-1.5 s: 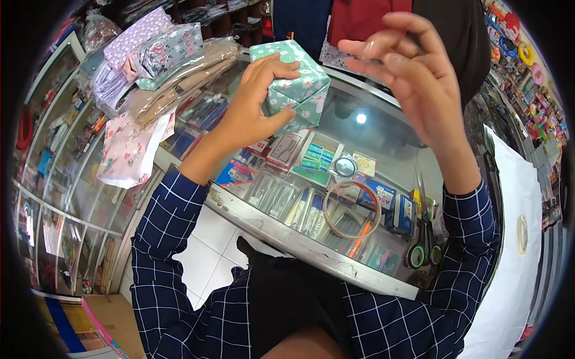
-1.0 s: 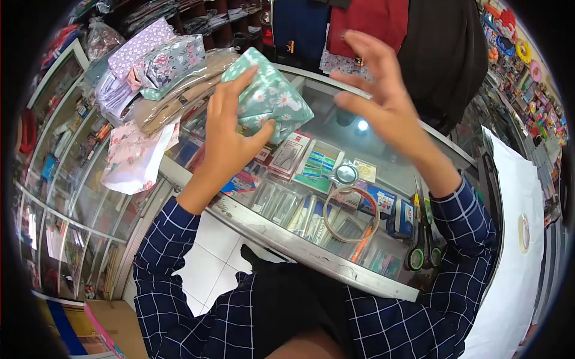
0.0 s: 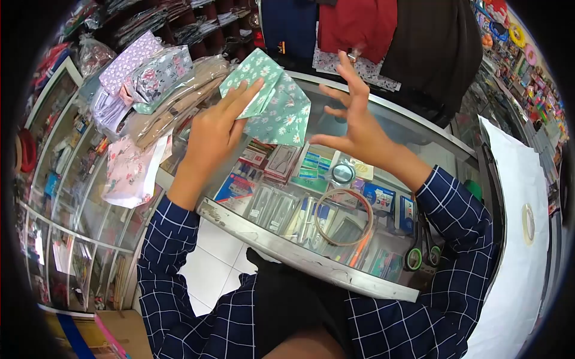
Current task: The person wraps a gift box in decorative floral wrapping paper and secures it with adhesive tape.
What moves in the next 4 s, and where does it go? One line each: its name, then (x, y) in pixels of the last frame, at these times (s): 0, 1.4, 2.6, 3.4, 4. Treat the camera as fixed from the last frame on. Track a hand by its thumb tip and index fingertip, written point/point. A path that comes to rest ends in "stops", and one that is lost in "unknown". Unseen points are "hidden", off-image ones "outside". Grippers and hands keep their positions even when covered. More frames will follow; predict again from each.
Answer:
gift box in green floral wrapping paper: (268, 99) (278, 104) (277, 105) (275, 104) (273, 103)
strip of clear adhesive tape: (356, 53) (321, 56) hidden hidden hidden
left hand: (242, 116)/(261, 80) (287, 132)/(276, 87) (276, 135)/(274, 92) (273, 127)/(278, 97) (267, 135)/(265, 124)
right hand: (313, 143)/(334, 67) (301, 131)/(320, 66) (292, 124)/(323, 64) (293, 129)/(313, 70) (296, 151)/(313, 75)

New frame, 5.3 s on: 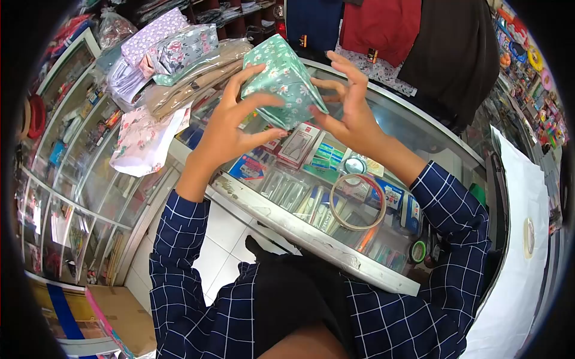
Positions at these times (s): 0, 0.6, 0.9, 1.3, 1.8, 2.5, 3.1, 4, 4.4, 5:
gift box in green floral wrapping paper: (280, 83) (304, 86) (305, 89) (302, 99) (304, 101) (305, 98) (305, 96) stops
strip of clear adhesive tape: (340, 55) (350, 34) (352, 34) (333, 55) hidden hidden hidden hidden hidden hidden
left hand: (280, 134)/(278, 99) (278, 121)/(279, 105) (281, 138)/(283, 125) (274, 161)/(293, 150) (281, 158)/(296, 151) (287, 127)/(273, 101) (292, 130)/(301, 76) (292, 134)/(295, 78) (291, 130)/(294, 81) (287, 127)/(296, 81)
right hand: (312, 113)/(331, 63) (336, 69)/(372, 31) (330, 74)/(366, 31) (314, 104)/(343, 51) (317, 108)/(346, 55) (315, 107)/(343, 54) (306, 139)/(314, 85) (322, 188)/(309, 106) (316, 198)/(281, 129) (312, 224)/(280, 205)

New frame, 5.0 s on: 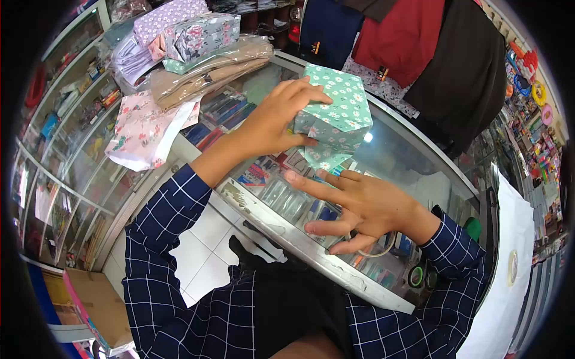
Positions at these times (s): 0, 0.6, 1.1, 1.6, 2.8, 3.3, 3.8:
gift box in green floral wrapping paper: (334, 112) (343, 116) (344, 117) (344, 119) (343, 102) (337, 104) (340, 110)
left hand: (309, 143)/(330, 98) (317, 131)/(348, 115) (302, 124)/(347, 130) (316, 131)/(346, 130) (323, 132)/(334, 102) (326, 139)/(340, 90) (320, 160)/(341, 109)
right hand: (329, 249)/(304, 230) (332, 248)/(302, 222) (332, 247)/(302, 222) (332, 243)/(306, 215) (328, 153)/(327, 104) (333, 154)/(363, 101) (351, 137)/(362, 123)

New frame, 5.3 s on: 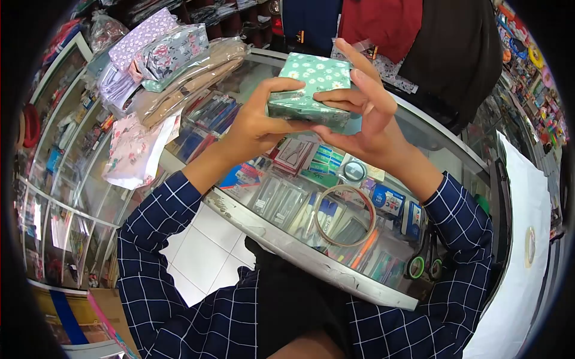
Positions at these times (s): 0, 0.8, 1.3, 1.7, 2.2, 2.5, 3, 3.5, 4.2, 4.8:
gift box in green floral wrapping paper: (312, 89) (313, 90) (314, 87) (315, 85) (273, 72) (284, 63) (289, 60) (284, 59) (284, 63) (288, 60)
strip of clear adhesive tape: (358, 47) (342, 51) (336, 51) (331, 52) (325, 53) (321, 45) (302, 54) (286, 63) (285, 47) (321, 64)
left hand: (296, 132)/(300, 126) (293, 129)/(313, 105) (295, 132)/(320, 122) (298, 112)/(316, 84) (258, 114)/(270, 72) (265, 99)/(275, 83) (265, 105)/(270, 97) (267, 103)/(273, 96) (284, 81)/(289, 52) (291, 81)/(297, 68)
right hand: (319, 127)/(345, 71) (315, 120)/(323, 88) (322, 112)/(346, 58) (323, 113)/(342, 57) (344, 68)/(354, 25) (333, 53)/(335, 27) (321, 88)/(319, 79) (309, 81)/(303, 74) (307, 63)/(297, 51) (316, 69)/(321, 45)

